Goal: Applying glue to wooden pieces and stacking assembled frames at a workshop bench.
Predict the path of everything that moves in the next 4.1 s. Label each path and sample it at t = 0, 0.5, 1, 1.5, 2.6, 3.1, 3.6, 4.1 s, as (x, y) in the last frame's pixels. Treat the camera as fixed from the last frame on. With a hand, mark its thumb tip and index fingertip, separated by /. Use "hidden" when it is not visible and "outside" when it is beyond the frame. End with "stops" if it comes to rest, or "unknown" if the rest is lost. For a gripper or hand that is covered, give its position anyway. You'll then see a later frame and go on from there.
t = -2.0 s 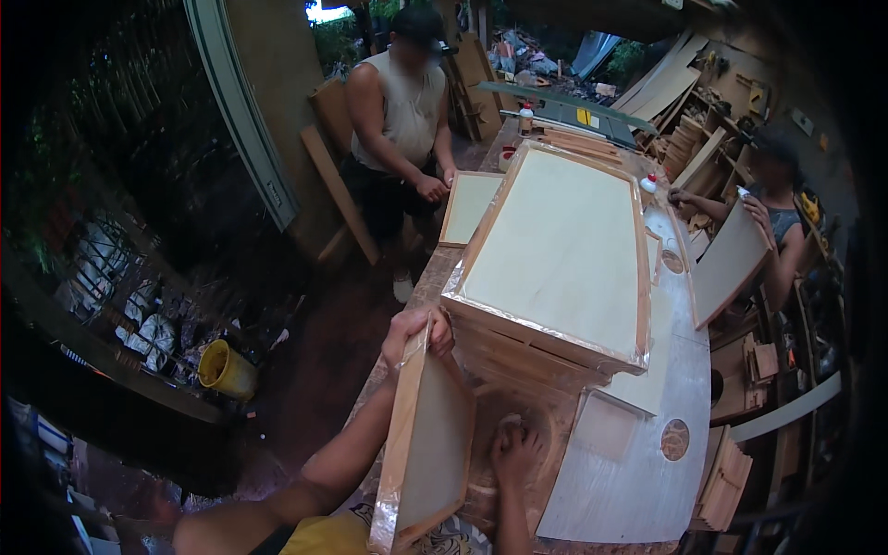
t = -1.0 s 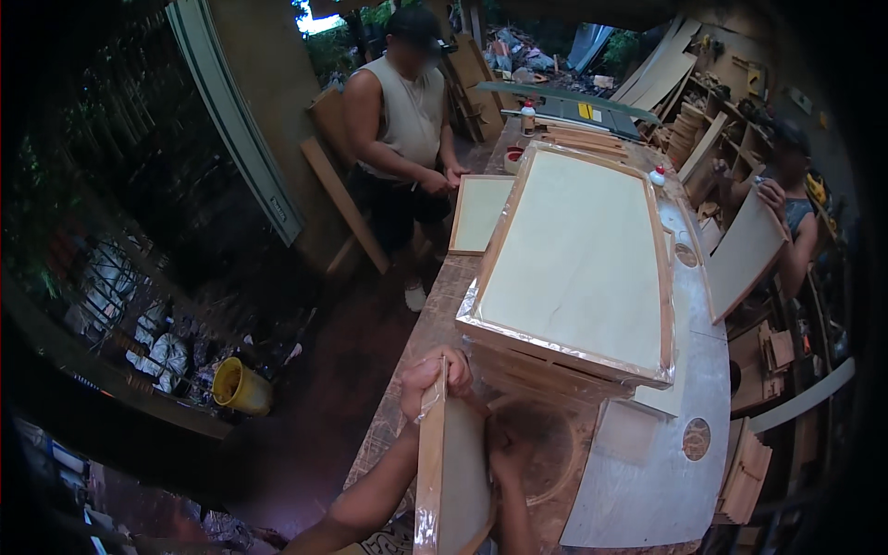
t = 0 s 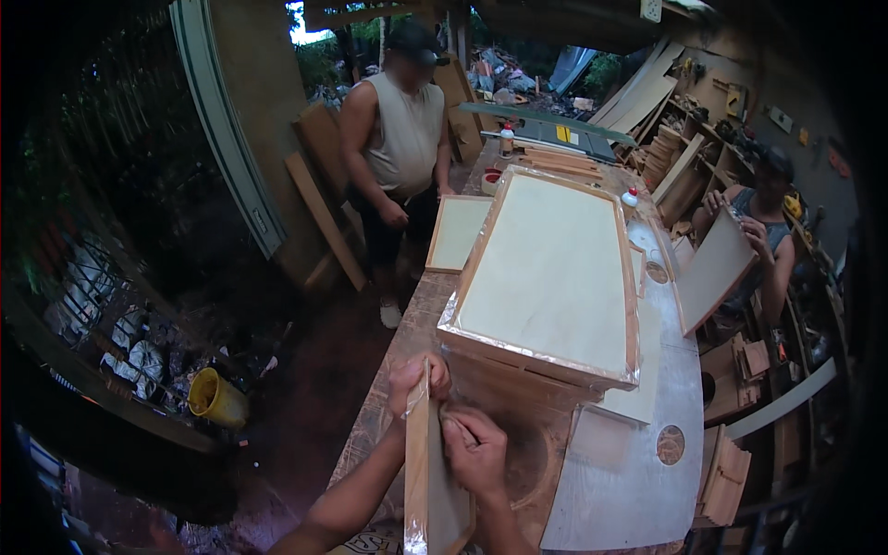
wood-framed panel with taped corners: (437, 475) (435, 470) (422, 452) (404, 452) (421, 478) (427, 486) (412, 473) (395, 476)
left hand: (416, 360)/(436, 379) (425, 347)/(444, 370) (395, 345)/(418, 370) (398, 364)/(422, 385) (421, 353)/(460, 370) (431, 356)/(473, 376) (385, 344)/(422, 379) (370, 350)/(405, 383)
right hand: (458, 418)/(457, 410) (461, 416)/(459, 406) (442, 411)/(442, 398) (439, 420)/(440, 408) (434, 414)/(434, 387) (445, 426)/(447, 398) (443, 441)/(438, 428) (439, 441)/(437, 435)

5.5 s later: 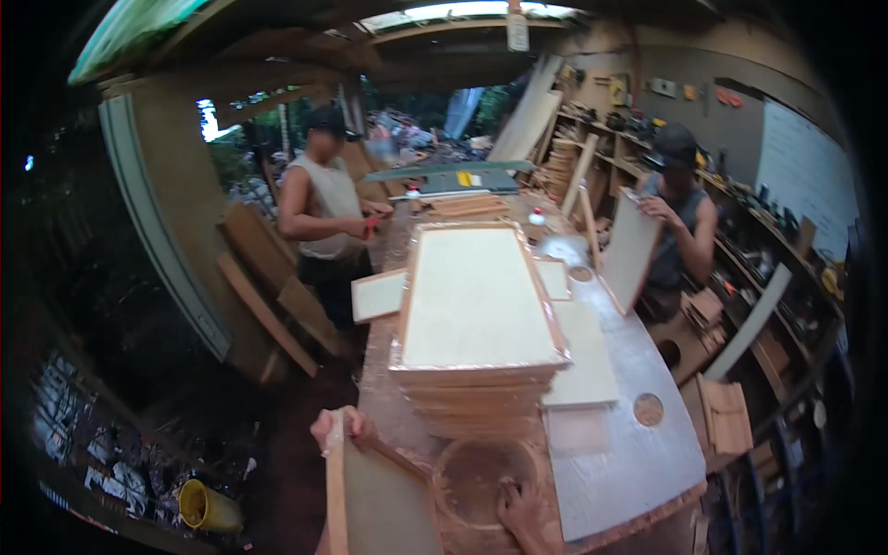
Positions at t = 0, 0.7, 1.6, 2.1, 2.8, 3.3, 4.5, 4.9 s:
wood-framed panel with taped corners: (382, 502) (388, 508) (351, 506) (357, 508) (339, 512) (352, 525) (361, 513) (361, 516)
crumpled brownish rag: (508, 487) (504, 491) (448, 512) outside (494, 508) (494, 499) (489, 508) (489, 508)
left hand: (319, 405)/(359, 431) (327, 389)/(363, 420) (300, 389)/(323, 417) (354, 394)/(375, 423) (308, 407)/(337, 433) (318, 433)/(349, 460) (328, 421)/(355, 444) (326, 414)/(355, 441)
right hand: (504, 493)/(509, 484) (498, 496)/(501, 488) (443, 507)/(447, 502) outside/(487, 553) (482, 505)/(498, 480) (481, 513)/(488, 492) (423, 513)/(424, 497) (456, 425)/(445, 445)

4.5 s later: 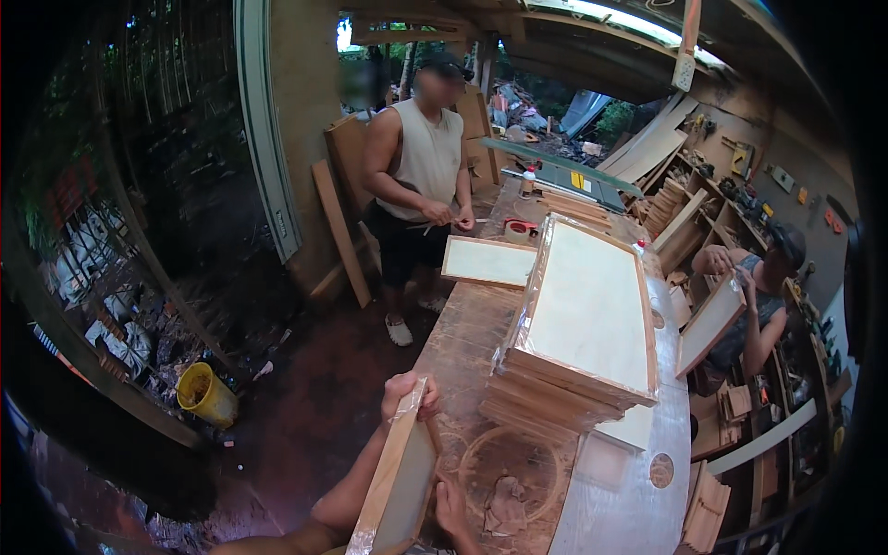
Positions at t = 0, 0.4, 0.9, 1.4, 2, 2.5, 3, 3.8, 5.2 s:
wood-framed panel with taped corners: (402, 475) (401, 477) (391, 477) (396, 477) (404, 488) (456, 496) (443, 492) (412, 471) (427, 416)
left hand: (405, 370)/(421, 402) (405, 362)/(422, 398) (391, 360)/(411, 394) (392, 362)/(414, 395) (397, 362)/(412, 395) (493, 400)/(495, 427) (473, 392)/(488, 416) (436, 371)/(451, 405) (440, 326)/(516, 357)
right hand: (436, 483)/(441, 467) (533, 417)/(511, 431) (447, 528)/(441, 523) (479, 484)/(468, 469) (476, 513)/(466, 502) (533, 484)/(527, 474) (470, 486)/(465, 484) (489, 485)/(487, 485) (506, 524)/(496, 507)

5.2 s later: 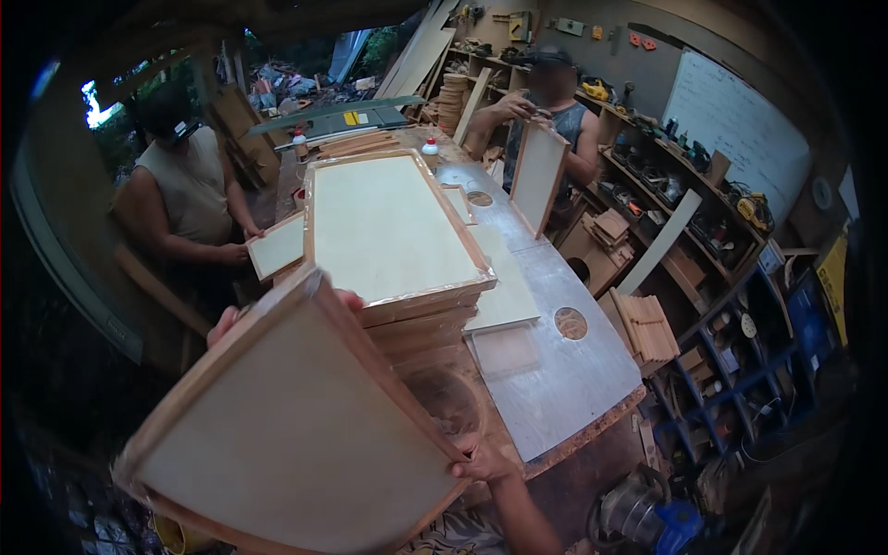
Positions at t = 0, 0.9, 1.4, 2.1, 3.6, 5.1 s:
wood-framed panel with taped corners: (291, 430) (383, 299) (396, 229) (387, 208) (377, 209) (382, 218)
left hand: (231, 347)/(313, 331) (348, 450)/(336, 422) (348, 326)/(324, 300) (347, 263)/(316, 238) (341, 293)/(311, 254) (396, 474)/(373, 457)
right hand: (452, 471)/(434, 460) (522, 357)/(509, 353) (505, 253)/(506, 276) (486, 220)/(476, 222) (478, 234)/(463, 210) (532, 449)/(525, 448)

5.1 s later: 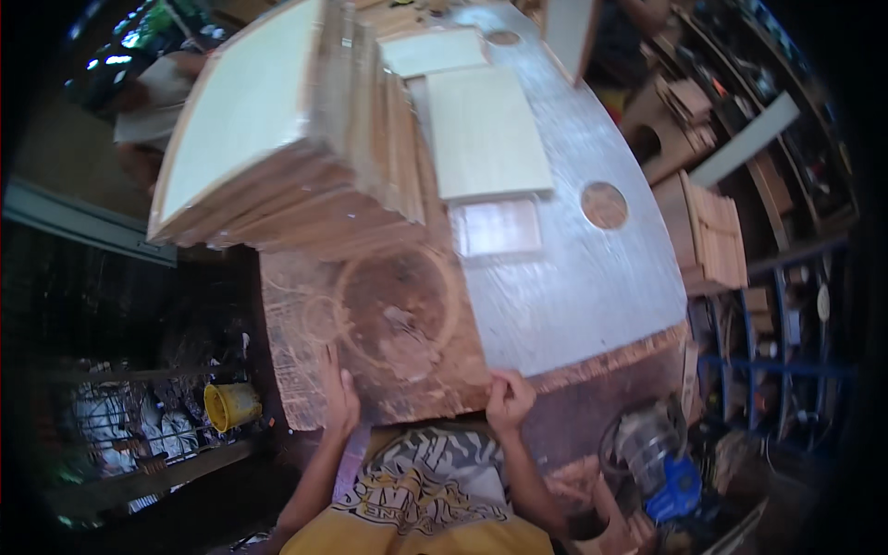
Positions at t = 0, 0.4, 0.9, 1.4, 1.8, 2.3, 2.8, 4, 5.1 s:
crumpled brownish rag: (408, 345) (411, 343) (395, 374) (350, 417) (335, 438) (354, 426) (433, 291) (496, 226) (510, 220)
left hand: (347, 367)/(333, 343) (417, 340)/(388, 310) (395, 356)/(385, 353) (356, 397)/(357, 389) (331, 412)/(336, 399) (332, 396)/(334, 400) (431, 418)/(442, 409) (409, 390)/(414, 380) (401, 386)/(406, 376)
right hand: (506, 371)/(497, 367) (528, 362)/(521, 358) (395, 390)/(409, 339) (359, 421)/(361, 404) (333, 413)/(331, 414) (345, 423)/(344, 417) (444, 295)/(431, 284) (502, 221)/(502, 220) (505, 209)/(518, 208)

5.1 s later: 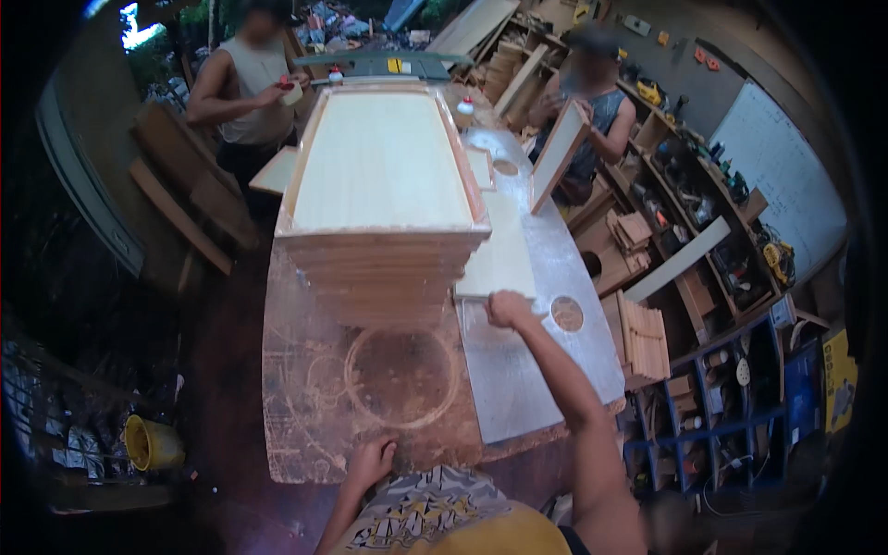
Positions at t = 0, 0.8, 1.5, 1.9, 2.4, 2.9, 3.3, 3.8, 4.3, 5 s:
crumpled brownish rag: (491, 314) (514, 327) (508, 330) (518, 320) (521, 311) (512, 318) (505, 324) (496, 331) (529, 329) (541, 340)
left hand: (394, 444)/(396, 437) (381, 439)/(383, 432) (379, 441)/(380, 434) (382, 437)/(386, 431) (369, 443)/(377, 433) (359, 443)/(369, 429) (363, 441)/(371, 429) (372, 439)/(383, 429) (369, 439)/(372, 431) (363, 438)/(365, 428)
right hand: (488, 305)/(496, 305) (502, 310)/(503, 311) (499, 314)/(502, 310) (500, 299)/(501, 303) (499, 290)/(511, 298) (515, 255)/(526, 265) (567, 184)/(582, 198) (490, 312)/(501, 317) (514, 290)/(519, 297) (531, 303)/(538, 308)

